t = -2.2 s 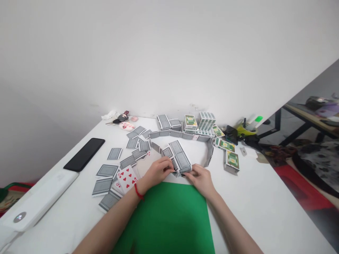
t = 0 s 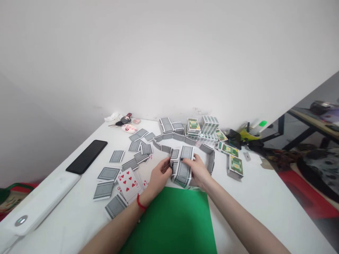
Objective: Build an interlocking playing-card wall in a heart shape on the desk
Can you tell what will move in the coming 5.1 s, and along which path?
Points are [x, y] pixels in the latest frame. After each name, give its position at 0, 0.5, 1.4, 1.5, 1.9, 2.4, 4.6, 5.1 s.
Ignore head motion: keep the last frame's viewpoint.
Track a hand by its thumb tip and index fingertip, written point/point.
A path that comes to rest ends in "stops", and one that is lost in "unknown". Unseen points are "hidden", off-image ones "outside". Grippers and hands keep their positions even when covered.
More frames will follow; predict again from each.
interlocking playing-card wall: [175, 177] [177, 179] [179, 182] [179, 182] [179, 182] [180, 182] stops
left hand: [172, 169]/[172, 157] [181, 186]/[180, 163] [177, 184]/[175, 162] [177, 185]/[175, 162] [179, 185]/[176, 161] [179, 184]/[175, 159] [182, 182]/[182, 182] [180, 179]/[184, 178]
right hand: [183, 159]/[185, 152] [201, 159]/[203, 163] [183, 180]/[189, 178] [183, 181]/[191, 180] [184, 182]/[189, 183] [183, 179]/[191, 181] [187, 178]/[191, 178] [191, 183]/[189, 181]

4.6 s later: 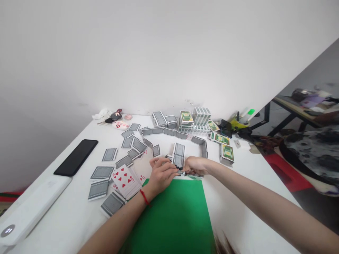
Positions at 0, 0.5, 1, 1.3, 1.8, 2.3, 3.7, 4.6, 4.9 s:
interlocking playing-card wall: [179, 174] [179, 173] [178, 174] [177, 175] [167, 173] [165, 175] [165, 174] [169, 173] [170, 174]
T-shaped interlocked card piece: [179, 155] [177, 154] [176, 156] [176, 158] [169, 156] [167, 159] [169, 157] [172, 155] [174, 154]
left hand: [178, 173]/[178, 173] [175, 171]/[179, 170] [175, 170]/[180, 170] [173, 170]/[179, 174] [149, 160]/[152, 154] [151, 154]/[148, 149] [155, 152]/[162, 151] [159, 166]/[160, 172] [161, 170]/[163, 172]
right hand: [183, 169]/[186, 169] [186, 174]/[185, 172] [181, 172]/[181, 177] [182, 174]/[182, 177] [180, 175]/[173, 168] [175, 178]/[168, 174] [173, 171]/[169, 171] [178, 171]/[180, 176] [179, 170]/[182, 179]

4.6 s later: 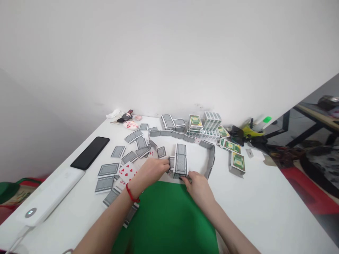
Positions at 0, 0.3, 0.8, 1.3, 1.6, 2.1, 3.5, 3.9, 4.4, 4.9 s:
interlocking playing-card wall: [175, 176] [175, 177] [176, 178] [180, 175] [181, 175] [171, 174] [164, 169] stops
T-shaped interlocked card piece: [180, 159] [182, 159] [182, 156] [185, 151] stops
left hand: [165, 169]/[166, 174] [167, 172]/[169, 174] [172, 175]/[171, 176] [173, 175]/[169, 173] [173, 175]/[171, 175] [172, 179]/[175, 168] [164, 164]/[170, 155] [166, 165]/[169, 155] [162, 171]/[167, 156] [160, 167]/[167, 157]
right hand: [184, 176]/[185, 181] [185, 175]/[187, 184] [184, 175]/[186, 182] [199, 176]/[197, 179] [196, 176]/[193, 179] [180, 195]/[175, 193] [177, 165]/[173, 163] [178, 166]/[175, 167] stops

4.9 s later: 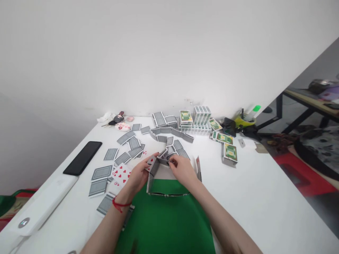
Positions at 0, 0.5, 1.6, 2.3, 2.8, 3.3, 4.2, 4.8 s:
interlocking playing-card wall: [155, 166] [157, 165] [157, 165] [157, 165] [154, 165] [150, 176] stops
T-shaped interlocked card piece: [180, 149] [180, 149] [176, 152] [189, 149] [170, 161] [165, 155] [167, 152] [157, 156]
left hand: [151, 166]/[159, 155] [160, 173]/[160, 154] [156, 164]/[160, 154] [156, 164]/[159, 154] [153, 166]/[157, 155] [148, 157]/[149, 154] [166, 168]/[160, 153] [161, 163]/[149, 145]
right hand: [171, 163]/[168, 163] [170, 163]/[167, 164] [176, 161]/[183, 147] [190, 151]/[193, 143] [176, 163]/[174, 153] [183, 142]/[187, 136] [174, 150]/[174, 155] [164, 164]/[164, 162]

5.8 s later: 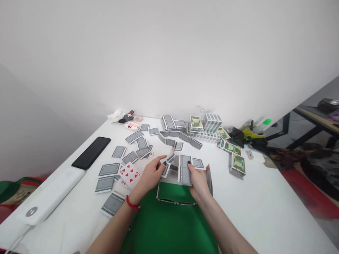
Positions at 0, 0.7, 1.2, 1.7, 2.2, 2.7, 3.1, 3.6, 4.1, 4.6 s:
interlocking playing-card wall: [166, 169] [169, 163] [168, 163] [169, 161] [170, 159] [170, 158] [170, 158] [171, 159] [171, 157] [169, 151]
T-shaped interlocked card piece: [186, 169] [190, 167] [189, 166] [190, 162] [182, 156] [185, 150] stops
left hand: [163, 164]/[166, 157] [169, 168]/[174, 172] [167, 162]/[166, 170] [165, 162]/[171, 158] [167, 163]/[174, 157] [167, 158]/[169, 161] [166, 159]/[169, 160] [166, 159]/[170, 160] [166, 157]/[168, 160] [168, 152]/[170, 151]
right hand: [187, 163]/[186, 162] [191, 161]/[190, 160] [190, 160]/[189, 160] [191, 157]/[189, 157] [184, 168]/[182, 163] [176, 158]/[173, 159] [175, 157]/[173, 157] [174, 155]/[172, 157] [176, 159]/[173, 159] [178, 153]/[177, 151]

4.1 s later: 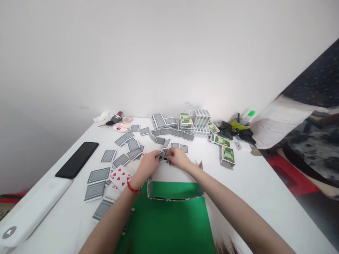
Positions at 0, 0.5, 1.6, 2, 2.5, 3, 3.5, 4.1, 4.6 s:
interlocking playing-card wall: [163, 156] [160, 150] [160, 151] [159, 153] [156, 154] [156, 159] stops
T-shaped interlocked card piece: [177, 148] [177, 148] [174, 155] [174, 154] [174, 152] [174, 155] [177, 157] [191, 154] [207, 158]
left hand: [158, 157]/[161, 159] [159, 151]/[161, 151] [159, 162]/[161, 163] [158, 159]/[160, 160] [154, 161]/[157, 158] [154, 158]/[156, 152] [157, 157]/[164, 154] [160, 156]/[164, 151] [149, 134]/[149, 130]
right hand: [169, 158]/[166, 158] [169, 152]/[169, 150] [179, 148]/[176, 148] [170, 157]/[180, 141] [173, 158]/[176, 142] [173, 158]/[173, 144] [183, 152]/[183, 149] [200, 152]/[202, 150] [218, 155]/[218, 155]

